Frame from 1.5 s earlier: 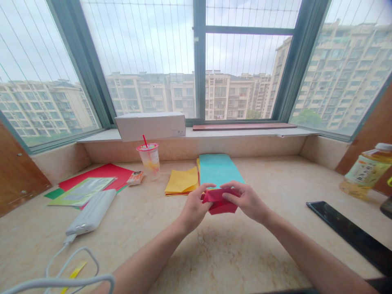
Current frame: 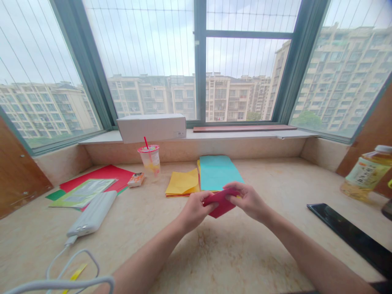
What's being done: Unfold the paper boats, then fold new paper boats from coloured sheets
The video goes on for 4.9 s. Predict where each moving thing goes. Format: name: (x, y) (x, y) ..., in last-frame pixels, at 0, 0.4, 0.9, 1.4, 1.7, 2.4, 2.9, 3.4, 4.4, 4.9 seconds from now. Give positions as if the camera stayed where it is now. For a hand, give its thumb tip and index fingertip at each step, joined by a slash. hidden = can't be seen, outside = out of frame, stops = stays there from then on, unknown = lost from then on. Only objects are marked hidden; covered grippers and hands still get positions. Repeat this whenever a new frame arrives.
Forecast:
red paper boat: (220, 203) (216, 198) (218, 199) (215, 201) (214, 199) (220, 187) (222, 191) (223, 191) (224, 196) (225, 190)
left hand: (219, 205)/(221, 202) (218, 199)/(220, 195) (219, 197)/(220, 190) (223, 203)/(232, 197) (212, 194)/(224, 188) (213, 189)/(214, 189) (216, 193)/(217, 199) (215, 190)/(217, 200) (219, 196)/(216, 212) (218, 197)/(219, 205)
right hand: (227, 196)/(224, 191) (224, 194)/(223, 181) (221, 199)/(215, 199) (217, 205)/(215, 198) (215, 212)/(216, 185) (227, 190)/(225, 183) (230, 187)/(229, 187) (233, 183)/(232, 189) (233, 183)/(232, 189) (236, 180)/(233, 184)

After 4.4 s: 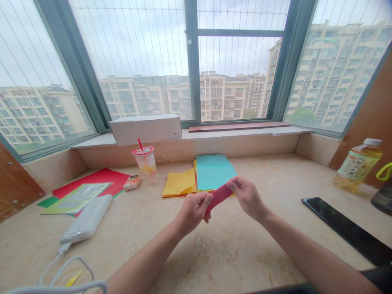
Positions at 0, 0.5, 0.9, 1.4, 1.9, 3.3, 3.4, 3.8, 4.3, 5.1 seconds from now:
red paper boat: (219, 195) (220, 189) (218, 187) (216, 189) (211, 191) (214, 205) (215, 206) (215, 206) (214, 209) (223, 185)
left hand: (214, 196)/(212, 211) (213, 197)/(214, 204) (207, 190)/(206, 205) (209, 191)/(209, 195) (204, 188)/(207, 187) (211, 193)/(210, 188) (214, 198)/(212, 188) (213, 203)/(216, 204) (214, 202)/(216, 208) (209, 198)/(213, 192)
right hand: (228, 182)/(227, 188) (231, 179)/(228, 182) (231, 179)/(228, 186) (229, 182)/(230, 193) (224, 196)/(220, 184) (221, 199)/(219, 200) (221, 199)/(220, 201) (219, 202)/(217, 205) (217, 203)/(216, 207) (231, 184)/(229, 186)

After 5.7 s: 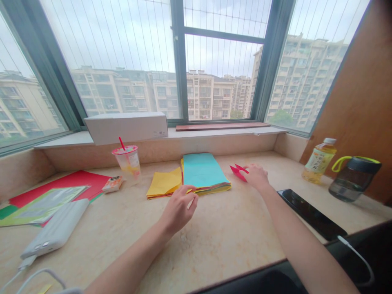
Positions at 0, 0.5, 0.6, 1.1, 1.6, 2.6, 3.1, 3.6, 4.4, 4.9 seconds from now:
red paper boat: (239, 172) (242, 170) (245, 169) (248, 166) (249, 170) stops
yellow paper sheet: (165, 182) (165, 182) (165, 182) (165, 182) (166, 182) (203, 181) (199, 187) (200, 196) (200, 205) (200, 206)
left hand: (196, 198)/(198, 202) (197, 199)/(198, 203) (197, 199)/(198, 203) (178, 188)/(181, 181) (175, 194)/(170, 198) (201, 205)/(210, 200) (188, 185)/(187, 176) (191, 188)/(193, 189) (193, 191)/(192, 192) (191, 190)/(192, 192)
right hand: (242, 171)/(243, 169) (250, 173)/(250, 172) (253, 172)/(254, 171) (247, 169)/(251, 170) (221, 179)/(219, 181) (208, 188)/(196, 187) (209, 187)/(200, 185) (210, 184)/(205, 182) (216, 193)/(209, 194) (207, 189)/(208, 195)

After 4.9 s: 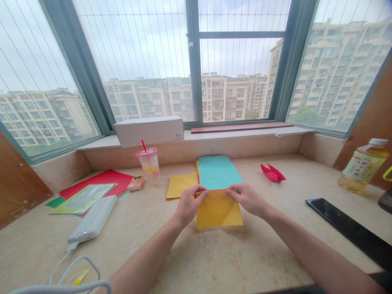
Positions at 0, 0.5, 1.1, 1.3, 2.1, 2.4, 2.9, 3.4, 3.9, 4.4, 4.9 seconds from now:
yellow paper sheet: (219, 209) (224, 218) (225, 201) (221, 205) (211, 195) (211, 198) (218, 220) (216, 221) (219, 212) stops
left hand: (209, 192)/(209, 194) (214, 203)/(213, 205) (219, 206)/(218, 202) (219, 201)/(222, 201) (216, 196)/(217, 197) (216, 195)/(219, 200) (224, 213)/(225, 202) (224, 208)/(224, 210) (228, 214)/(223, 199) (223, 203)/(221, 200) (218, 196)/(224, 202)
right hand: (225, 193)/(225, 199) (226, 193)/(225, 197) (228, 189)/(224, 188) (224, 198)/(219, 189) (223, 197)/(216, 191) (219, 206)/(209, 200) (222, 198)/(216, 186) (219, 203)/(220, 202) (221, 195)/(223, 195) (225, 201)/(214, 198) (221, 197)/(220, 187)

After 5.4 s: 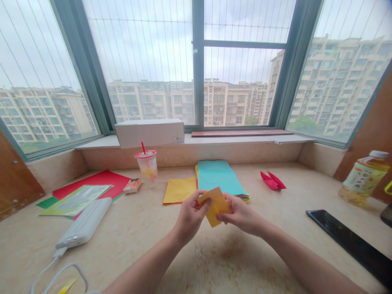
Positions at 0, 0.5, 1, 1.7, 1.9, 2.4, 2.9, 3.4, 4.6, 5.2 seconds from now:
yellow paper sheet: (214, 206) (216, 209) (214, 210) (216, 211) (214, 211) (216, 208) (215, 212) (215, 217) (213, 214) (213, 212)
left hand: (213, 200)/(213, 199) (218, 214)/(216, 219) (220, 207)/(221, 209) (216, 202)/(218, 213) (215, 202)/(214, 207) (218, 212)/(215, 210) (221, 212)/(218, 208) (222, 218)/(220, 218) (219, 210)/(218, 212) (216, 212)/(219, 213)
right hand: (217, 216)/(214, 203) (221, 203)/(219, 200) (220, 210)/(209, 199) (220, 204)/(216, 201) (217, 216)/(211, 196) (226, 197)/(218, 195) (222, 204)/(216, 196) (224, 200)/(217, 195) (229, 201)/(223, 199) (226, 208)/(223, 208)

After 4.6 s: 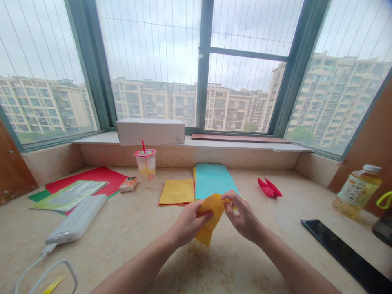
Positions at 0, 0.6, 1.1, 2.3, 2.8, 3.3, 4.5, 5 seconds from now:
yellow paper sheet: (210, 217) (210, 215) (209, 211) (207, 211) (213, 207) (219, 205) (212, 209) (212, 214)
left hand: (217, 213)/(215, 215) (213, 216)/(215, 217) (211, 212)/(214, 214) (212, 210)/(210, 216) (205, 211)/(213, 202) (212, 212)/(219, 211) (217, 209)/(217, 213) (220, 214)/(219, 212)
right hand: (226, 205)/(221, 202) (223, 212)/(220, 212) (219, 212)/(216, 209) (221, 211)/(218, 212) (221, 204)/(219, 209) (224, 204)/(226, 192) (226, 201)/(224, 187) (221, 202)/(223, 186)

